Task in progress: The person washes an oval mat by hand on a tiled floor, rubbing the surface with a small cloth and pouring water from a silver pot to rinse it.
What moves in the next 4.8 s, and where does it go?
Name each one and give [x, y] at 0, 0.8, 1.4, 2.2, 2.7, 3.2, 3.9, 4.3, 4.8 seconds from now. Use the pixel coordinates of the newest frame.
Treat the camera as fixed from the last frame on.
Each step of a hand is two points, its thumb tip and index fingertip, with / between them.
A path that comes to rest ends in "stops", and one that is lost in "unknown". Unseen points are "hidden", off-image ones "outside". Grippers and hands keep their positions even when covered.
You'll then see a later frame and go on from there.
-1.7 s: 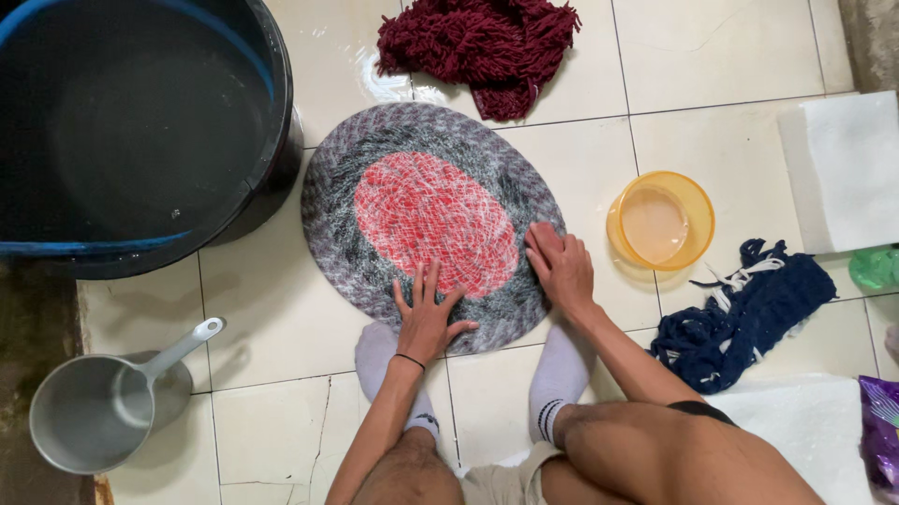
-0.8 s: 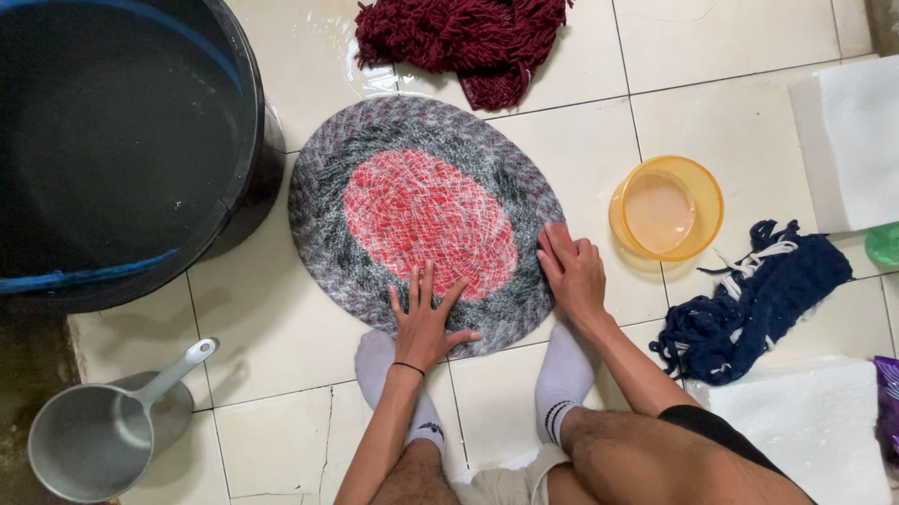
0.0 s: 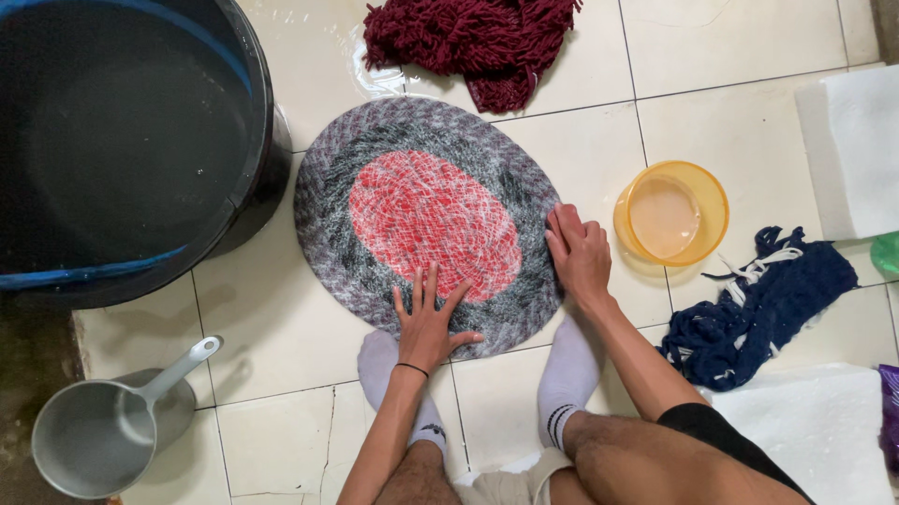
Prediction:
small reddish-pink scrubber: [565, 219] [542, 212] [549, 195] [532, 203] [506, 265] [511, 179] [549, 223] [531, 251] [552, 217]
right hand: [547, 237]/[557, 206] [524, 231]/[528, 200] [536, 220]/[533, 192] [524, 225]/[518, 198] [498, 285]/[493, 257] [495, 206]/[492, 175] [532, 247]/[531, 217] [516, 271]/[518, 240] [538, 237]/[540, 208]

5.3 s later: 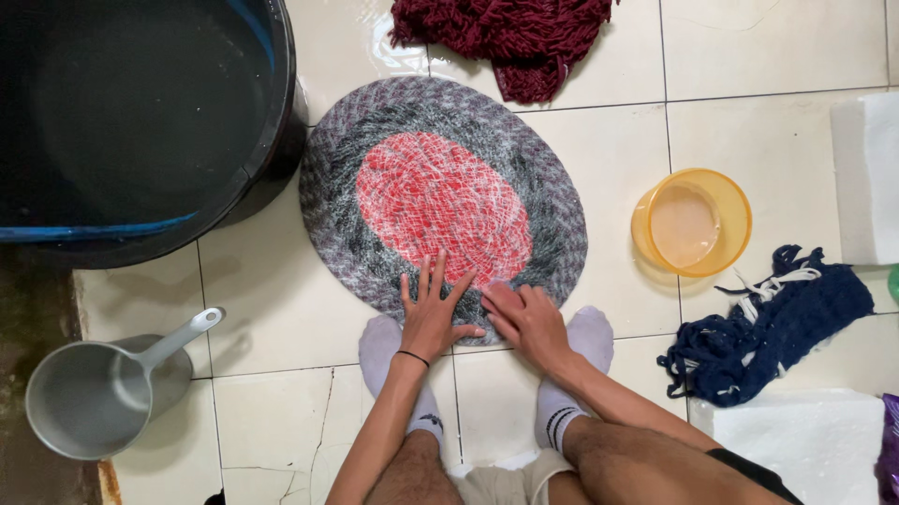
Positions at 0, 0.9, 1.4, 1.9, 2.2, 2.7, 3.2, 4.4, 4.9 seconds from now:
small reddish-pink scrubber: [501, 296] [501, 294] [503, 268] [539, 222] [540, 209] [572, 220] [532, 274] [566, 223] [494, 301]
right hand: [494, 315]/[491, 286] [495, 323]/[482, 296] [489, 289]/[487, 259] [530, 244]/[523, 215] [521, 225]/[529, 193] [562, 241]/[560, 209] [521, 295]/[517, 266] [551, 244]/[554, 212] [493, 329]/[477, 301]

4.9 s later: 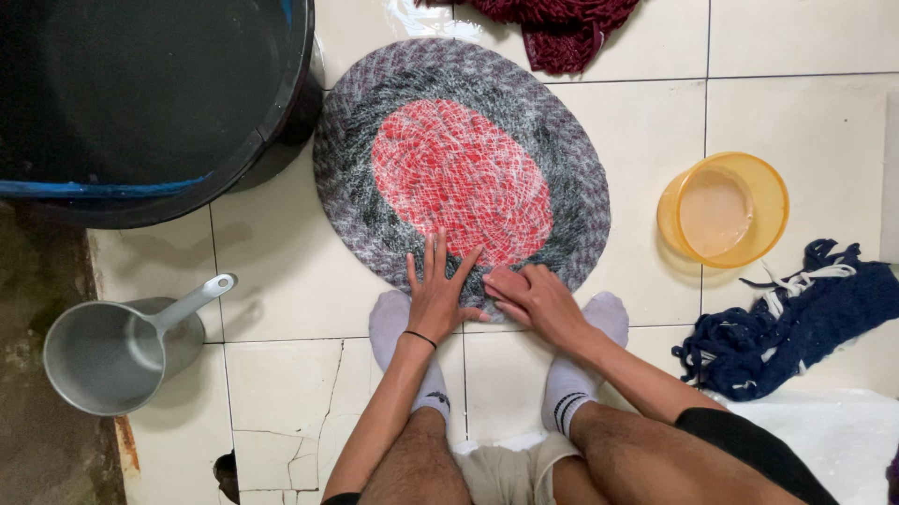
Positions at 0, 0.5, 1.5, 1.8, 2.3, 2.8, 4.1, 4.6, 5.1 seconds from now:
small reddish-pink scrubber: [504, 281] [531, 243] [531, 271] [565, 217] [537, 275] [584, 219] [517, 295] [556, 237] [564, 240]
left hand: [487, 323]/[479, 246] [490, 322]/[482, 244] [490, 320]/[481, 243] [490, 321]/[481, 244] [493, 289]/[475, 250] [498, 297]/[470, 254] [494, 306]/[479, 250] stops
right hand: [501, 308]/[487, 279] [513, 265]/[513, 235] [523, 289]/[518, 263] [549, 238]/[546, 211] [524, 297]/[523, 267] [565, 237]/[573, 207] [507, 319]/[501, 291] [542, 255]/[546, 225] [553, 260]/[549, 235]

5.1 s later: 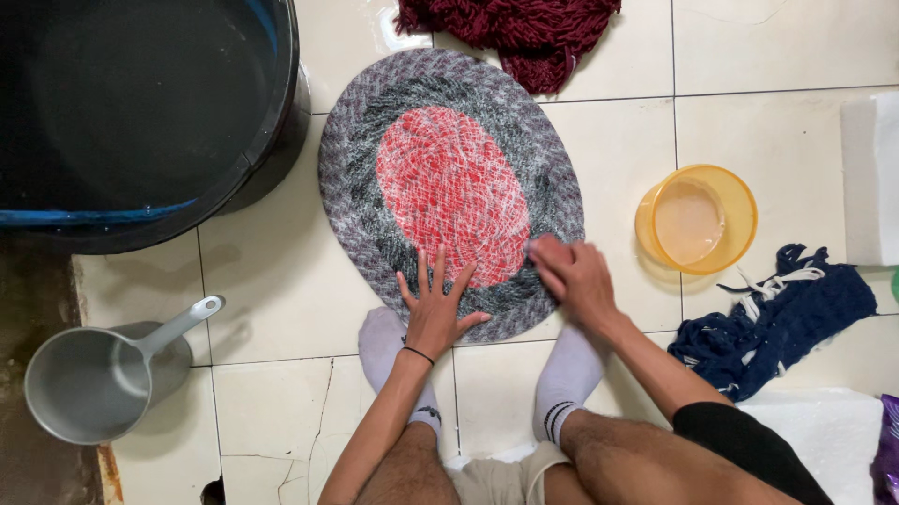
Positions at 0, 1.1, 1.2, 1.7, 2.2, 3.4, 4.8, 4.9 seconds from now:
small reddish-pink scrubber: [549, 251] [559, 219] [551, 232] [545, 210] [548, 210] [554, 148] [551, 165] [550, 180]
right hand: [540, 271]/[535, 246] [541, 236]/[545, 208] [537, 249]/[540, 221] [531, 231]/[528, 202] [528, 227]/[535, 200] [535, 161]/[545, 133] [532, 179]/[539, 151] [532, 195]/[538, 166]

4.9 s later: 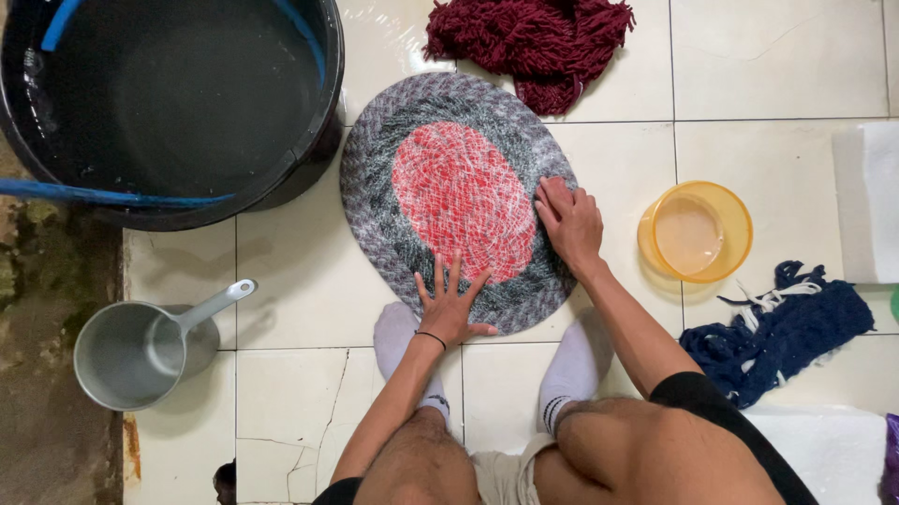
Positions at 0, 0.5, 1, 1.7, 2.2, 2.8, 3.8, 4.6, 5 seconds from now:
oval gray braided mat with red center: [462, 203] [473, 210] [452, 197] [494, 210] [498, 215] stops
small reddish-pink scrubber: [555, 192] [549, 284] [545, 186] [591, 211] [525, 267] [526, 265] [556, 235] [556, 231] [562, 227]
silver-gray water dipper with handle: [138, 352] [138, 352] [138, 352] [138, 352] [138, 352] [138, 352] [137, 346] [193, 333] [175, 294]
left hand: [497, 338]/[490, 270] [503, 332]/[494, 275] [509, 347]/[506, 288] [510, 333]/[495, 271] [514, 363]/[512, 291] [506, 371]/[517, 322] [194, 311]/[210, 302] [269, 337]/[288, 328] [291, 339]/[308, 328]
right hand: [537, 206]/[544, 180] [534, 300]/[535, 274] [529, 203]/[533, 174] [571, 228]/[577, 201] [518, 282]/[513, 256] [519, 283]/[516, 257] [541, 249]/[548, 223] [546, 241]/[554, 211] [551, 239]/[558, 211]

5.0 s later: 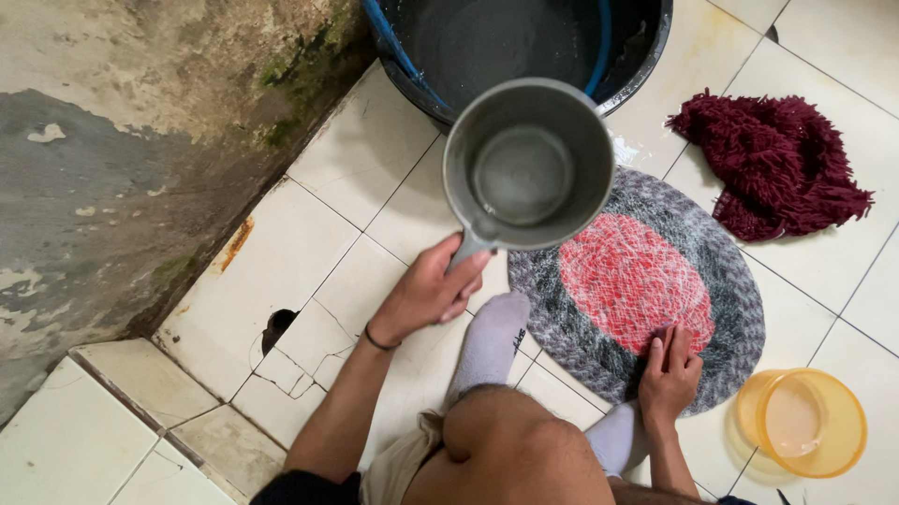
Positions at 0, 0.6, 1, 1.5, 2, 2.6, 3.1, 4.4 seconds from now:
small reddish-pink scrubber: [674, 341] [669, 349] [669, 349] [669, 350] [651, 342] [649, 339] [648, 342] [642, 356]
silver-gray water dipper with handle: [528, 164] [503, 10] [587, 35] [759, 23] [685, 162] [623, 235] [628, 239] [706, 257]
left hand: [483, 256]/[489, 258] [487, 81]/[483, 73] [532, 95]/[516, 109] [562, 112]/[539, 133] [546, 251]/[531, 265] [539, 304]/[516, 306] [542, 309]/[526, 309] [597, 326]/[578, 317]
right hand: [656, 343]/[680, 326] [651, 353]/[677, 335] [650, 354]/[676, 337] [650, 352]/[676, 337] [637, 347]/[670, 331] [632, 347]/[664, 329] stops

